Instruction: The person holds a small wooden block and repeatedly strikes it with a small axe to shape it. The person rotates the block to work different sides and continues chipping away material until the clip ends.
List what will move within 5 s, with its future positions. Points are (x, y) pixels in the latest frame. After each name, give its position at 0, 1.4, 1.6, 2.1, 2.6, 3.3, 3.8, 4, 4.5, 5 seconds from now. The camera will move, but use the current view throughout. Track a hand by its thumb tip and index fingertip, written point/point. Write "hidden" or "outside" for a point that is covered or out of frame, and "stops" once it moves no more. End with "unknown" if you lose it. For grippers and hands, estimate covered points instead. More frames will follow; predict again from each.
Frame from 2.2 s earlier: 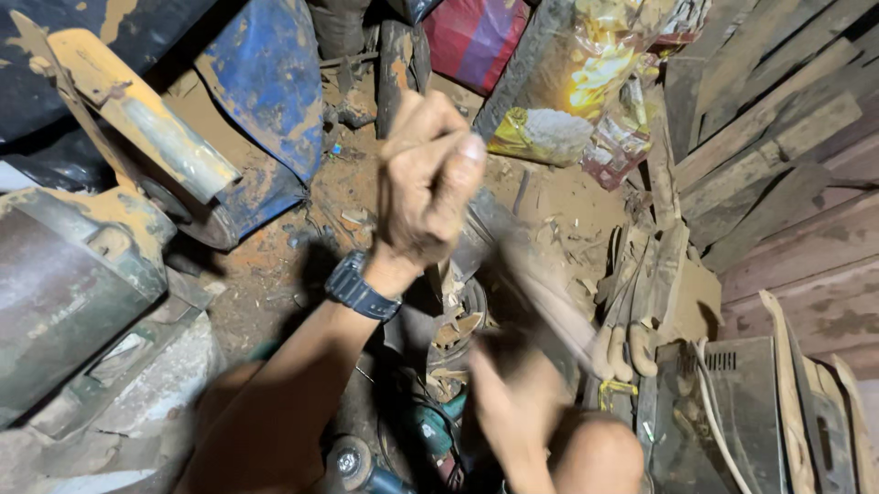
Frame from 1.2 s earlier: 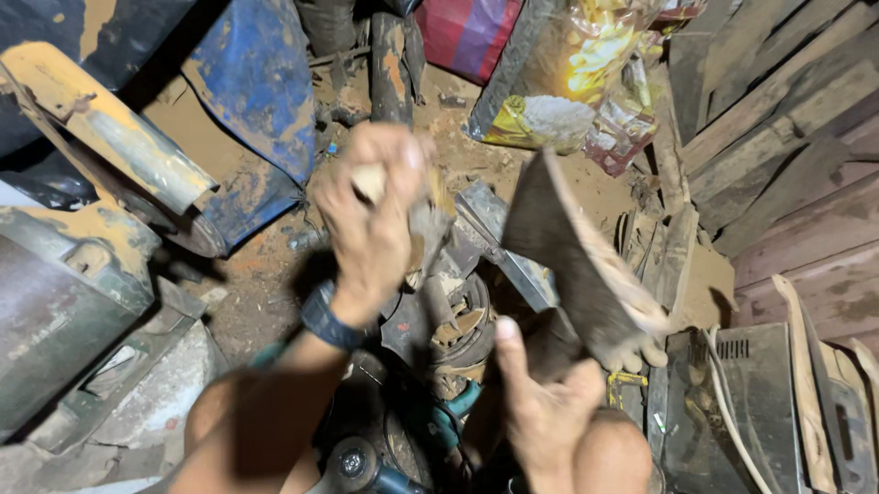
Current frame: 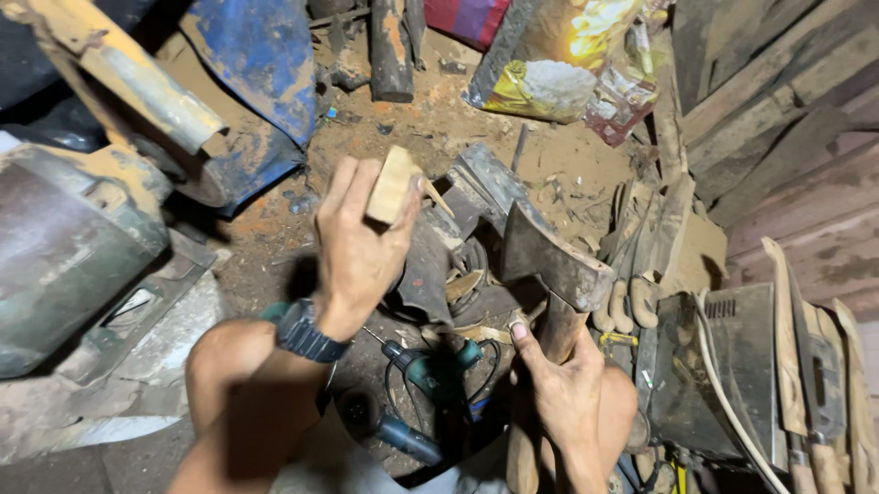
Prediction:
small axe with wooden handle: (560, 281) (527, 262) (501, 248) (551, 275) (572, 312) (579, 359) (641, 373) (505, 319) (501, 292) (486, 291)
pale carved wooden block: (398, 203) (418, 217) (414, 225) (420, 272) (432, 292) (434, 287) (437, 290) (442, 305) (440, 276) (431, 279)
left hand: (413, 180)/(391, 166) (439, 209)/(431, 186) (422, 223)/(423, 204) (429, 293)/(421, 268) (440, 335)/(426, 297) (444, 355)/(437, 322) (439, 353)/(439, 329) (435, 341)/(437, 321) (441, 365)/(437, 316) (440, 334)/(427, 293)
right hand: (520, 330)/(531, 317) (491, 309)/(514, 271) (469, 304)/(486, 271) (500, 335)/(523, 330) (514, 355)/(544, 337) (498, 343)/(518, 356) (511, 373)/(547, 344) (467, 364)/(480, 350) (469, 337)/(479, 332) (470, 348)/(479, 331)

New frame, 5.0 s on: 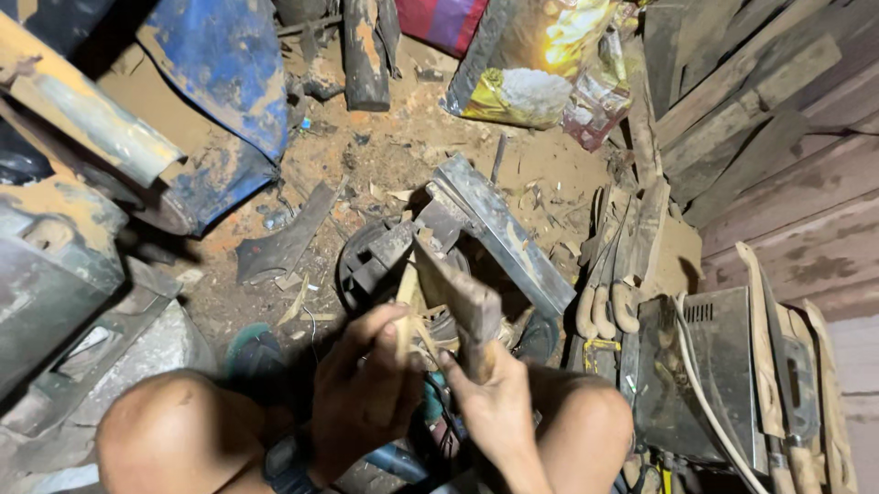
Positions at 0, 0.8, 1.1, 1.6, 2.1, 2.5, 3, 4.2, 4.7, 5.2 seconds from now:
small axe with wooden handle: (467, 305) (611, 346) (477, 291) (443, 288) (499, 313) (464, 284) (460, 284) (553, 324) (488, 283) (466, 289)
pale carved wooden block: (407, 302) (408, 293) (408, 292) (403, 277) (396, 280) (399, 265) (391, 285) (401, 287) stops
left hand: (419, 358)/(403, 319) (419, 366)/(414, 347) (422, 371)/(409, 332) (424, 362)/(418, 339) (396, 337)/(389, 305) (421, 334)/(416, 320) (405, 340)/(404, 331) (418, 362)/(413, 351) (419, 368)/(412, 361) (436, 395)/(424, 374)
right hand: (452, 364)/(462, 345) (457, 357)/(479, 361) (451, 360)/(454, 349) (440, 355)/(440, 361) (454, 350)/(476, 314) (436, 338)/(449, 313) (440, 339)/(463, 351) (500, 366)/(511, 372) (468, 359)/(488, 329) (442, 352)/(456, 357)

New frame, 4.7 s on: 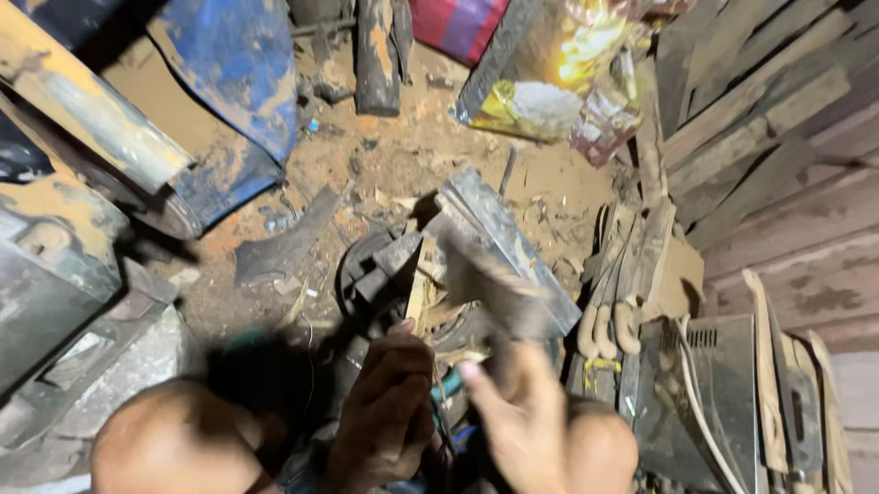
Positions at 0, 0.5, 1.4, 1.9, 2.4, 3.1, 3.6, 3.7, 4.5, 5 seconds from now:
small axe with wooden handle: (503, 299) (477, 301) (517, 347) (478, 269) (561, 282) (467, 262) (477, 278) (477, 275) (563, 333) (536, 331)
pale carved wooden block: (419, 302) (416, 304) (407, 298) (380, 290) (386, 250) (368, 255) (392, 282) (397, 271) (428, 322) (432, 329)
left hand: (433, 391)/(426, 384) (449, 419)/(438, 397) (413, 367)/(410, 357) (417, 267)/(411, 264) (413, 230)/(423, 205) (391, 218)/(400, 204) (407, 274)/(410, 273) (394, 281)/(396, 280) (476, 429)/(468, 424) (462, 420)/(456, 420)
right hand: (479, 378)/(501, 347) (451, 366)/(464, 370) (469, 377)/(498, 361) (448, 325)/(468, 324) (477, 307)/(491, 305) (442, 309)/(452, 298) (451, 320)/(465, 313) (444, 319)/(455, 301) (515, 391)/(541, 361) (497, 379)/(518, 351)

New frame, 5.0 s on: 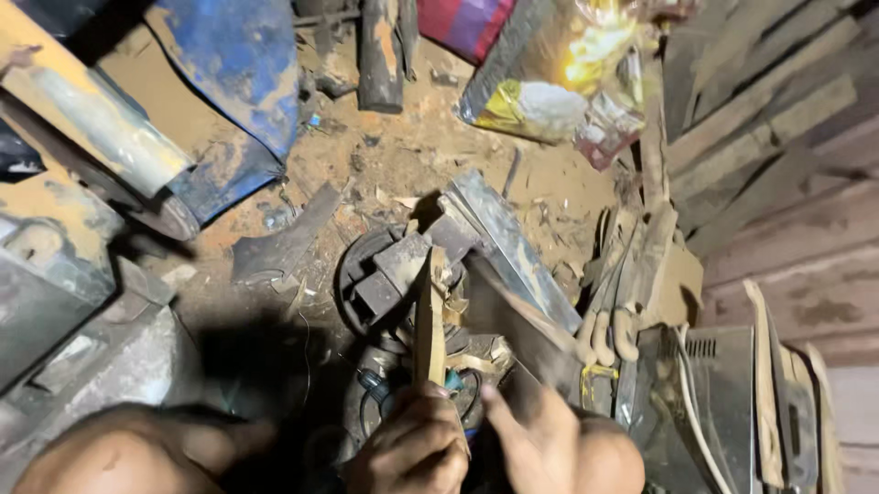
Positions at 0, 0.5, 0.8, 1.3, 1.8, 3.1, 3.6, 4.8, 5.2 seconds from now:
small axe with wooden handle: (533, 343) (546, 347) (476, 334) (469, 337) (582, 386) (453, 297) (454, 301) (488, 280) (470, 266)
pale carved wooden block: (430, 343) (433, 341) (430, 332) (428, 324) (435, 313) (426, 297) (422, 296) (402, 235) (406, 205)
left hand: (460, 437)/(454, 438) (455, 449)/(454, 435) (451, 448)/(453, 435) (449, 434)/(456, 422) (450, 428)/(463, 412) (445, 414)/(440, 391) (444, 398)/(444, 380) (391, 192)/(390, 170) (402, 104)/(391, 100)
right hand: (493, 391)/(514, 363) (486, 387)/(501, 371) (457, 384)/(469, 384) (453, 378)/(463, 354) (459, 375)/(471, 361) (452, 350)/(464, 319) (454, 349)/(460, 328) (457, 334)/(477, 299) (439, 317)/(452, 301)

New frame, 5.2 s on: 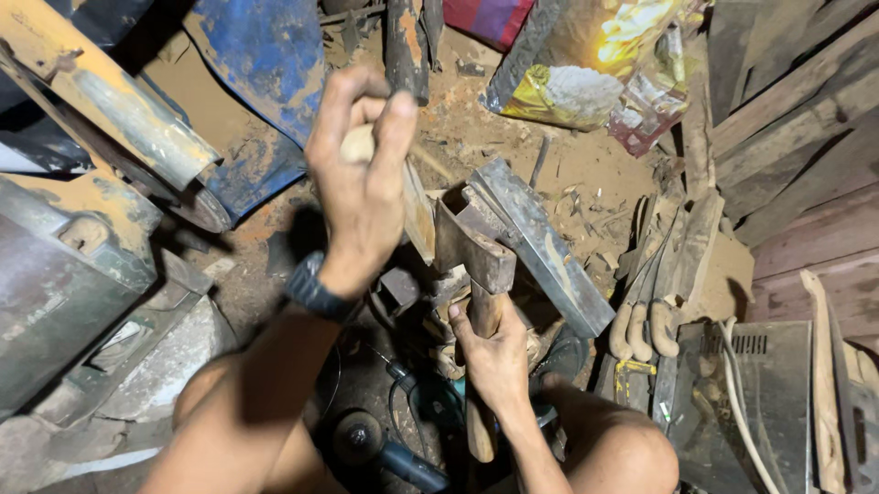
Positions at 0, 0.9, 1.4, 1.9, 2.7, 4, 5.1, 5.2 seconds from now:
small axe with wooden handle: (483, 261) (497, 263) (570, 283) (523, 272) (518, 306) (557, 384) (561, 380) (480, 326)
pale carved wooden block: (409, 199) (425, 185) (428, 239) (436, 261) (434, 305) (433, 379) (431, 352) (428, 353)
left hand: (401, 99)/(392, 97) (438, 106)/(423, 146) (410, 70)/(416, 98) (372, 52)/(398, 86) (426, 450)/(442, 419) outside outside/(448, 487) (445, 493)/(451, 478)
right hand: (452, 312)/(466, 296) (465, 298)/(482, 289) (515, 324)/(529, 342) (482, 326)/(492, 307) (480, 348)/(500, 328) (495, 409)/(514, 401) (494, 386)/(528, 363) (466, 368)/(482, 358)

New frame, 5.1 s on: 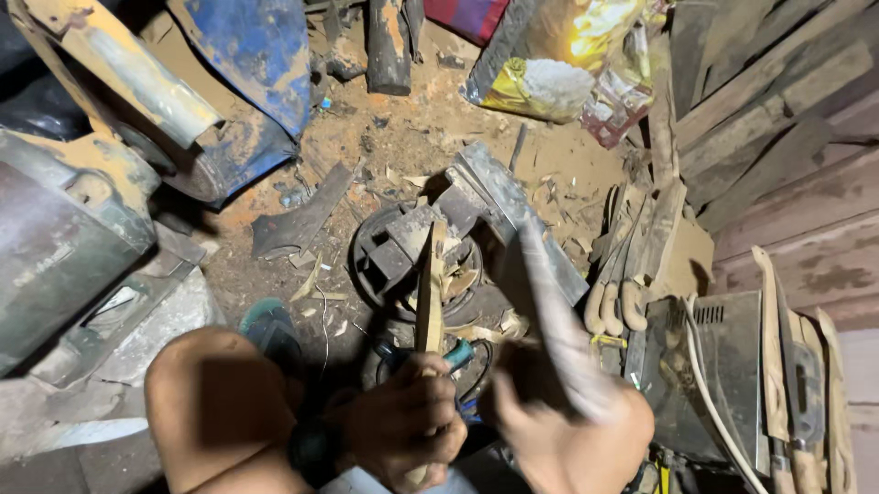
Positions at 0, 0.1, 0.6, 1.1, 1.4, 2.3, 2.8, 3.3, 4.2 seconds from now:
small axe with wooden handle: (552, 336) (474, 297) (547, 291) (533, 279) (465, 279) (475, 270) (472, 260) (483, 298) (473, 279)
left hand: (447, 459)/(451, 439) (448, 446)/(454, 430) (448, 423)/(453, 408) (447, 431)/(452, 415) (445, 436)/(446, 419) (441, 433)/(442, 415) (441, 438)/(447, 415) (448, 432)/(449, 410) (443, 445)/(444, 434)
right hand: (490, 345)/(522, 323) (461, 337)/(476, 327) (497, 340)/(521, 326) (487, 337)/(500, 321) (462, 327)/(467, 308) (468, 324)/(477, 306) (466, 312)/(476, 298) (470, 311)/(479, 276) (466, 323)/(475, 300)

